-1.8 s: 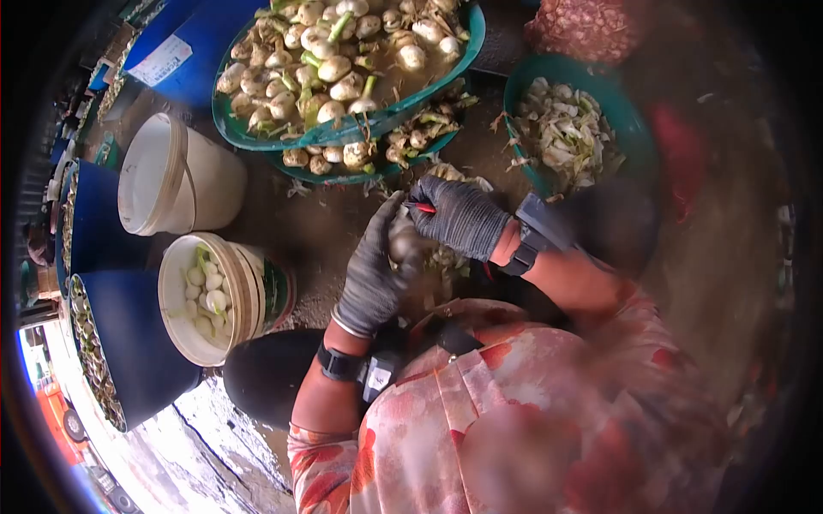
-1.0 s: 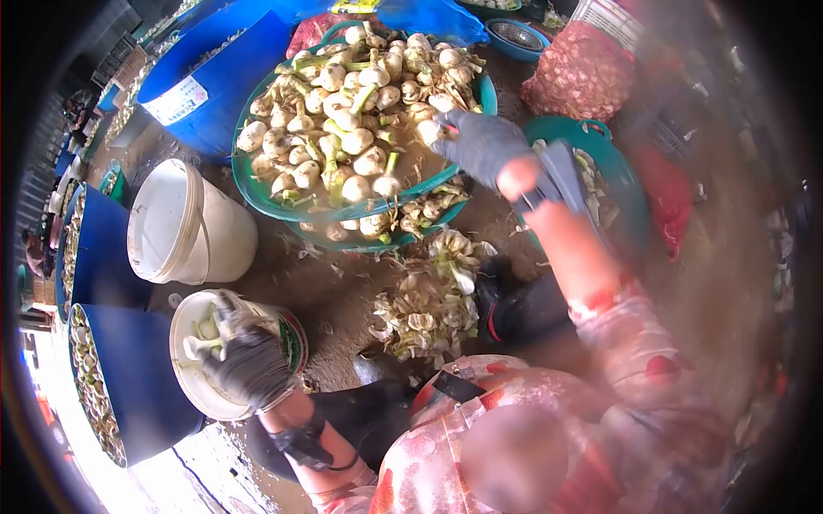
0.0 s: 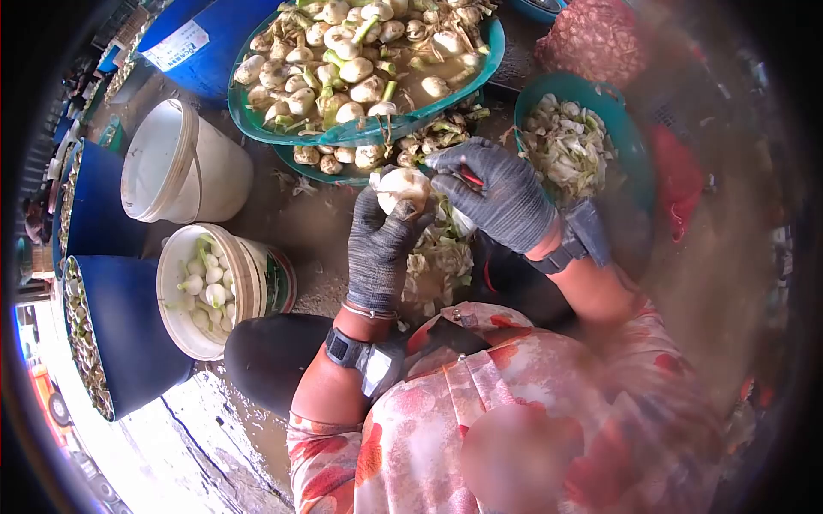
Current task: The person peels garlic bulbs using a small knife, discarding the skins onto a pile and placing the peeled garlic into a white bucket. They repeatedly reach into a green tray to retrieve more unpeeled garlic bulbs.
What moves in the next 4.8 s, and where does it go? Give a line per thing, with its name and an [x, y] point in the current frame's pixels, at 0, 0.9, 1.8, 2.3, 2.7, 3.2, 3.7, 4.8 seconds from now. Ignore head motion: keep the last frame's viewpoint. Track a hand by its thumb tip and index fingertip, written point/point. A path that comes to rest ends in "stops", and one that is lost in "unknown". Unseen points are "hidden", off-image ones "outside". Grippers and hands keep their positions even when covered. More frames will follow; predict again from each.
small red-handled knife: [469, 177] [449, 188] [449, 223] [445, 210] [440, 187] [428, 264] hidden [443, 184]
garlic bulb: [403, 191] [412, 200] [403, 224] [423, 235] [406, 230] [326, 219] hidden hidden
garlic bulb: hidden hidden hidden hidden hidden hidden [369, 11] [399, 194]
left hand: [405, 204]/[398, 178] [422, 216]/[402, 181] [423, 233]/[407, 191] [440, 266]/[425, 198] [420, 238]/[405, 188] [296, 206]/[326, 198] [158, 277]/[180, 223] [412, 201]/[390, 172]
right hand: [431, 191]/[436, 162] [435, 193]/[446, 180] [444, 228]/[430, 207] [439, 213]/[444, 202] [429, 201]/[428, 211] [427, 268]/[430, 257] [355, 26]/[376, 9] [420, 185]/[437, 175]

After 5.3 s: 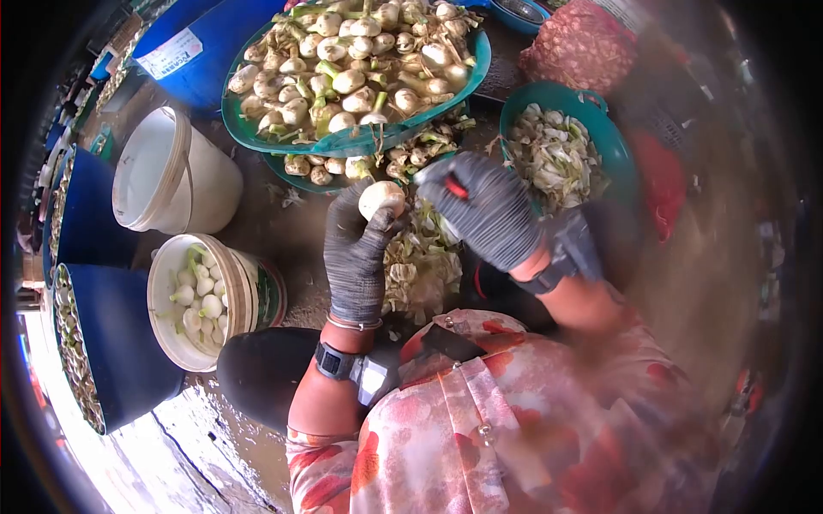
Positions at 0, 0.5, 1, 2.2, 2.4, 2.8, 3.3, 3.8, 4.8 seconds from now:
small red-handled knife: [455, 189] [494, 129] [440, 222] [444, 231] [440, 198] [422, 150] hidden hidden hidden
garlic bulb: [382, 202] [382, 212] [402, 228] [416, 239] [411, 237] [182, 262] hidden hidden hidden
garlic bulb: hidden hidden hidden hidden hidden hidden hidden [377, 135] [371, 256]
left hand: [388, 209]/[368, 183] [371, 220]/[382, 181] [417, 235]/[417, 198] [426, 250]/[420, 208] [430, 241]/[410, 191] [165, 285]/[191, 220] [225, 202]/[237, 183] [341, 187]/[323, 144] [388, 258]/[356, 222]
right hand: [430, 184]/[438, 175] [478, 124]/[486, 129] [434, 230]/[429, 211] [426, 233]/[440, 218] [428, 212]/[434, 209] [398, 165]/[405, 159] [346, 97]/[338, 68] [393, 130]/[392, 114] [412, 203]/[414, 191]

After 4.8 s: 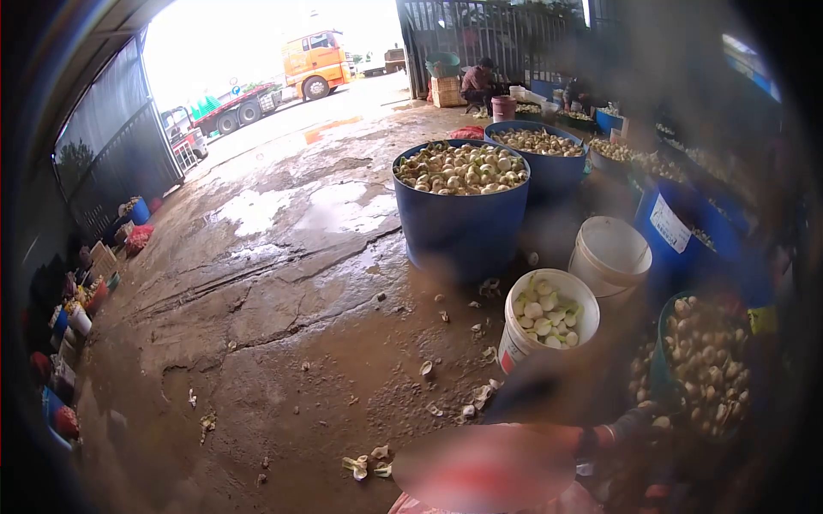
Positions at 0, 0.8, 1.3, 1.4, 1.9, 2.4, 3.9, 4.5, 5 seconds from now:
small red-handled knife: hidden hidden [665, 447] [662, 448] [658, 450] [655, 453] [713, 402] [703, 417] [679, 442]
garlic bulb: [661, 423] [654, 410] [655, 434] [655, 434] [653, 437] [656, 449] [612, 315] hidden hidden
garlic bulb: hidden hidden hidden hidden hidden hidden hidden [695, 393] [662, 423]
left hand: [665, 429]/[668, 411] [649, 405]/[661, 398] [656, 445]/[660, 428] [658, 445]/[661, 427] [655, 443]/[656, 432] [653, 464]/[664, 441] [609, 328]/[629, 335] [665, 381]/[669, 395] [664, 422]/[664, 416]
right hand: [666, 436]/[671, 435] [682, 438]/[679, 438] [658, 447]/[667, 435] [656, 448]/[665, 436] [652, 452]/[662, 439] [649, 452]/[651, 451] [708, 397]/[712, 397] [702, 413]/[709, 393] [675, 431]/[678, 430]

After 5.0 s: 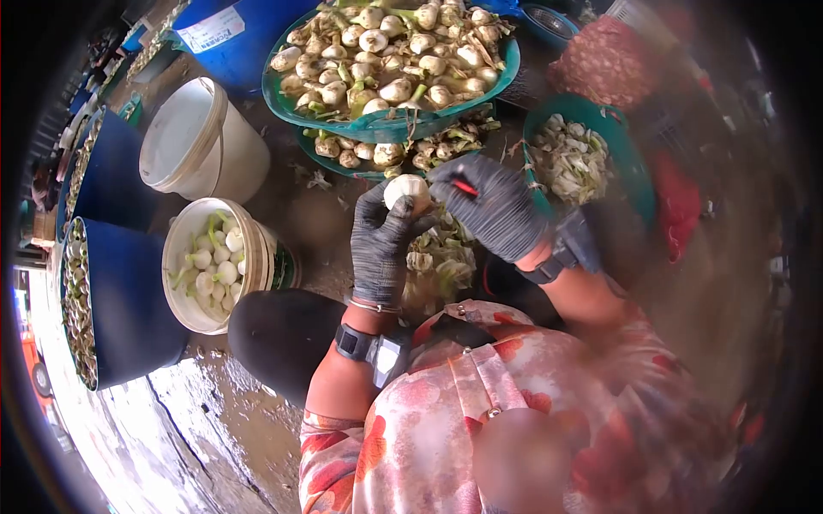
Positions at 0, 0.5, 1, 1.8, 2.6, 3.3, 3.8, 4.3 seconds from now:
small red-handled knife: [464, 188] [469, 173] [475, 197] [455, 225] [448, 183] [442, 128] [435, 81] [466, 183]
garlic bulb: [406, 195] [418, 210] [410, 226] [429, 247] [397, 217] [216, 220] hidden hidden
garlic bulb: [422, 42] [422, 42] [422, 42] [422, 42] [422, 42] [422, 42] [398, 67] [405, 187]
left hand: [405, 198]/[398, 183] [420, 221]/[405, 188] [428, 241]/[418, 190] [454, 266]/[438, 204] [387, 214]/[406, 193] [226, 223]/[258, 183] [327, 172]/[352, 150] [406, 201]/[395, 176]
right hand: [435, 189]/[440, 177] [450, 178]/[457, 175] [469, 186]/[460, 165] [444, 239]/[448, 227] [428, 193]/[431, 191] [427, 53]/[447, 45] [402, 94]/[410, 51] [437, 190]/[435, 163]

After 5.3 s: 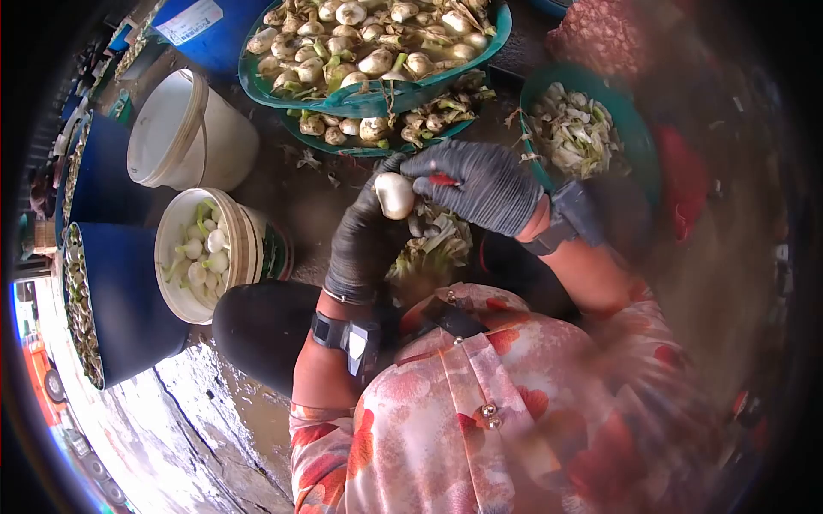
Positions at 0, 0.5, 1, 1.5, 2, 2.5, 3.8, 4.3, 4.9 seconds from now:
small red-handled knife: [442, 180] [438, 180] [433, 167] [423, 32] [432, 19] [459, 137] [446, 138] [427, 194] [425, 190]
garlic bulb: [393, 195] [410, 209] [359, 197] [191, 241] hidden hidden hidden hidden hidden
garlic bulb: hidden hidden hidden hidden [418, 33] [376, 171] [383, 192] [386, 203] [404, 213]
left hand: [376, 190]/[397, 164] [423, 224]/[405, 177] [338, 190]/[364, 163] [214, 216]/[241, 171] [265, 165]/[303, 138] [377, 183]/[375, 157] [387, 206]/[381, 168] [401, 217]/[398, 171] [426, 227]/[410, 180]
right hand: [426, 182]/[417, 159] [421, 186]/[427, 175] [411, 178]/[422, 184] [396, 36]/[428, 41] [411, 22]/[418, 24] [431, 139]/[430, 124] [429, 142]/[441, 135] [420, 196]/[406, 177] [413, 200]/[429, 186]

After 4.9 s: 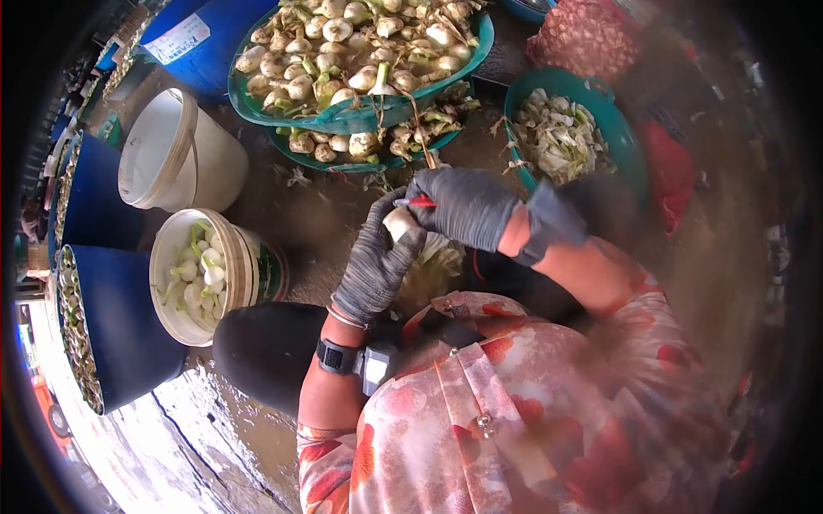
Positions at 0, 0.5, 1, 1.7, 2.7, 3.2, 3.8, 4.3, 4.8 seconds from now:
small red-handled knife: [420, 202] [426, 200] [404, 204] [394, 57] [432, 177] [453, 145] [443, 164] [425, 188] [475, 135]
garlic bulb: [401, 225] [395, 215] [359, 223] [194, 261] hidden hidden hidden hidden hidden
garlic bulb: [382, 90] [382, 90] [382, 90] [382, 90] [386, 188] [380, 199] [400, 208] [389, 216] [393, 225]
left hand: [424, 237]/[405, 193] [411, 227]/[396, 187] [319, 204]/[360, 181] [207, 230]/[236, 188] [388, 197]/[376, 178] [377, 216]/[372, 176] [398, 223]/[387, 184] [397, 230]/[394, 180] [379, 236]/[389, 195]
right hand: [409, 212]/[423, 197] [408, 213]/[425, 200] [385, 224]/[388, 220] [369, 69]/[394, 48] [414, 186]/[423, 170] [433, 154]/[441, 158] [424, 172]/[433, 162] [401, 203]/[398, 192] [451, 145]/[445, 145]

